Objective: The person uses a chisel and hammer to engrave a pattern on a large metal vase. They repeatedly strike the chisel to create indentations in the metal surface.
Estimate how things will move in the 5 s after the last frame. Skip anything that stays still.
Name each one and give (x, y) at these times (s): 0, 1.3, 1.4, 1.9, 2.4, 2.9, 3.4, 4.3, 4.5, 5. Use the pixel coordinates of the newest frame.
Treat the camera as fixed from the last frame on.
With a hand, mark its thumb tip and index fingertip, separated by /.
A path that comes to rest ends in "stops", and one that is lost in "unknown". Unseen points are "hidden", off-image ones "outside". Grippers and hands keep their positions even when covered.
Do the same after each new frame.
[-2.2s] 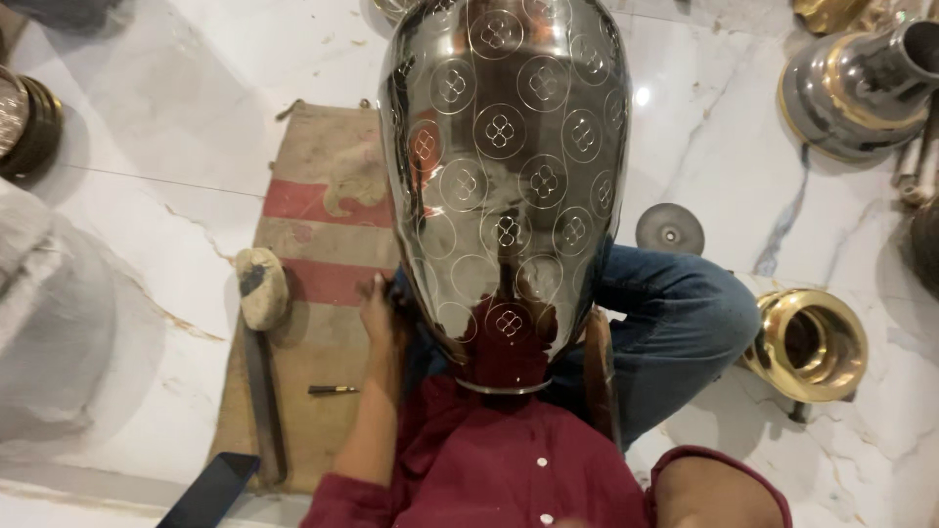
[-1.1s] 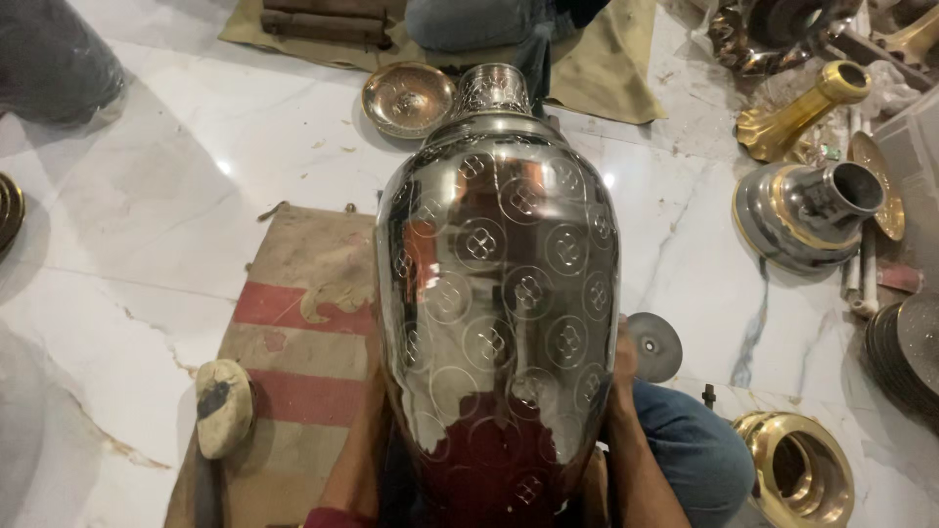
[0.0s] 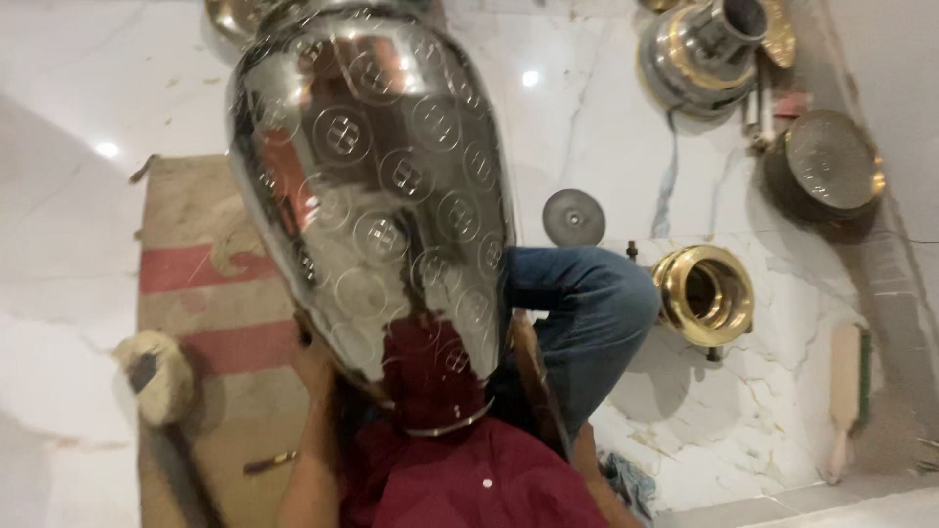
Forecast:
wooden hammering stick: (541, 389) (611, 311) (676, 291) (583, 265) (534, 265) (618, 315) (621, 312) (582, 234) (534, 250) (534, 230)
metal engraving chisel: hidden (457, 280) (461, 277) (388, 301) (382, 308) (444, 237) (477, 276) (391, 278) (371, 313) (365, 314)
left hand: (304, 291)/(308, 286) (446, 311)/(475, 261) (445, 310)/(477, 262) (416, 300)/(397, 279) (413, 300)/(394, 281) (455, 275)/(470, 226) (459, 305)/(499, 262) (414, 289)/(395, 254) (401, 295)/(377, 281) (396, 299)/(367, 291)
right hand: (545, 387)/(550, 358) (602, 345)/(638, 280) (619, 320)/(664, 276) (586, 278)/(500, 232) (556, 273)/(455, 234) (582, 350)/(628, 280) (592, 343)/(621, 293) (581, 266)/(541, 201) (534, 260)/(410, 237) (540, 237)/(430, 212)

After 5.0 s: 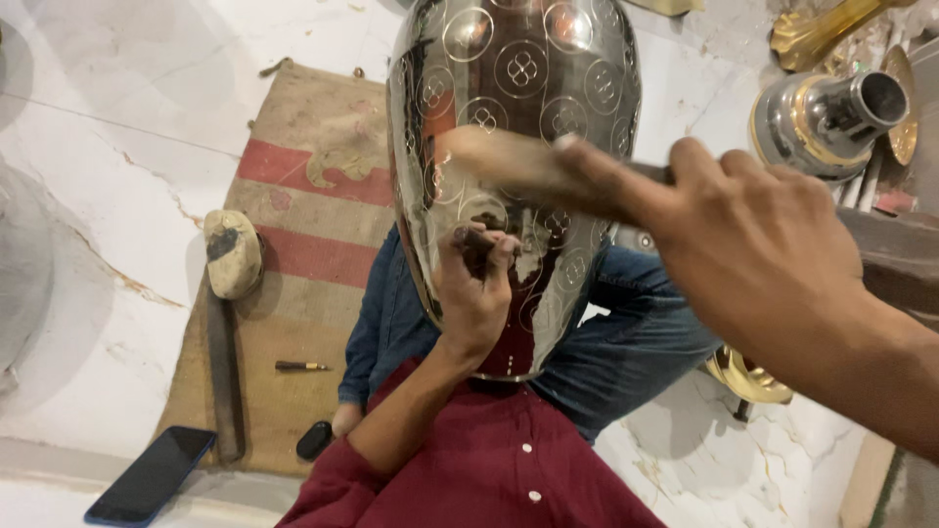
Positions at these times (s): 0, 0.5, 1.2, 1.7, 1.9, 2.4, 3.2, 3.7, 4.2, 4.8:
wooden hammering stick: (682, 208) (672, 229) (741, 237) (685, 311) (701, 299) (701, 296) (634, 256) (712, 237) (657, 255) (724, 264)
metal engraving chisel: (474, 246) (473, 262) (529, 223) (578, 241) (551, 214) (571, 246) (472, 277) (479, 255) (478, 273) (543, 239)
left hand: (506, 242)/(483, 226) (497, 240)/(472, 222) (543, 238)/(549, 201) (561, 258)/(595, 229) (552, 247)/(576, 197) (546, 265)/(592, 234) (498, 262)/(480, 242) (508, 256)/(484, 236) (508, 255)/(489, 241) (547, 260)/(559, 223)
right hand: (684, 217)/(590, 163) (625, 225)/(514, 167) (740, 265)/(701, 196) (670, 331)/(706, 276) (666, 330)/(727, 270) (687, 318)/(717, 275) (643, 255)/(540, 205) (698, 233)/(604, 178) (658, 246)/(553, 189) (712, 283)/(701, 219)

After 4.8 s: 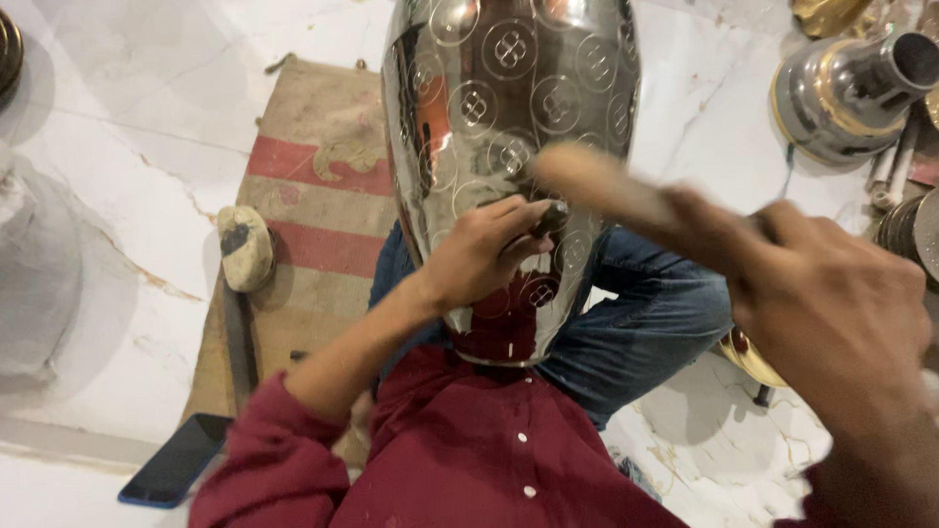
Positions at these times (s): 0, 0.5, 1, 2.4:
wooden hammering stick: (726, 242) (661, 316) (652, 321) (667, 191)
metal engraving chisel: (540, 223) (583, 260) (570, 220) (485, 221)
left hand: (546, 244)/(556, 205) (558, 280)/(604, 257) (553, 246)/(599, 208) (509, 230)/(493, 206)
right hand: (714, 262)/(701, 196) (649, 338)/(691, 313) (621, 344)/(680, 285) (682, 219)/(587, 147)

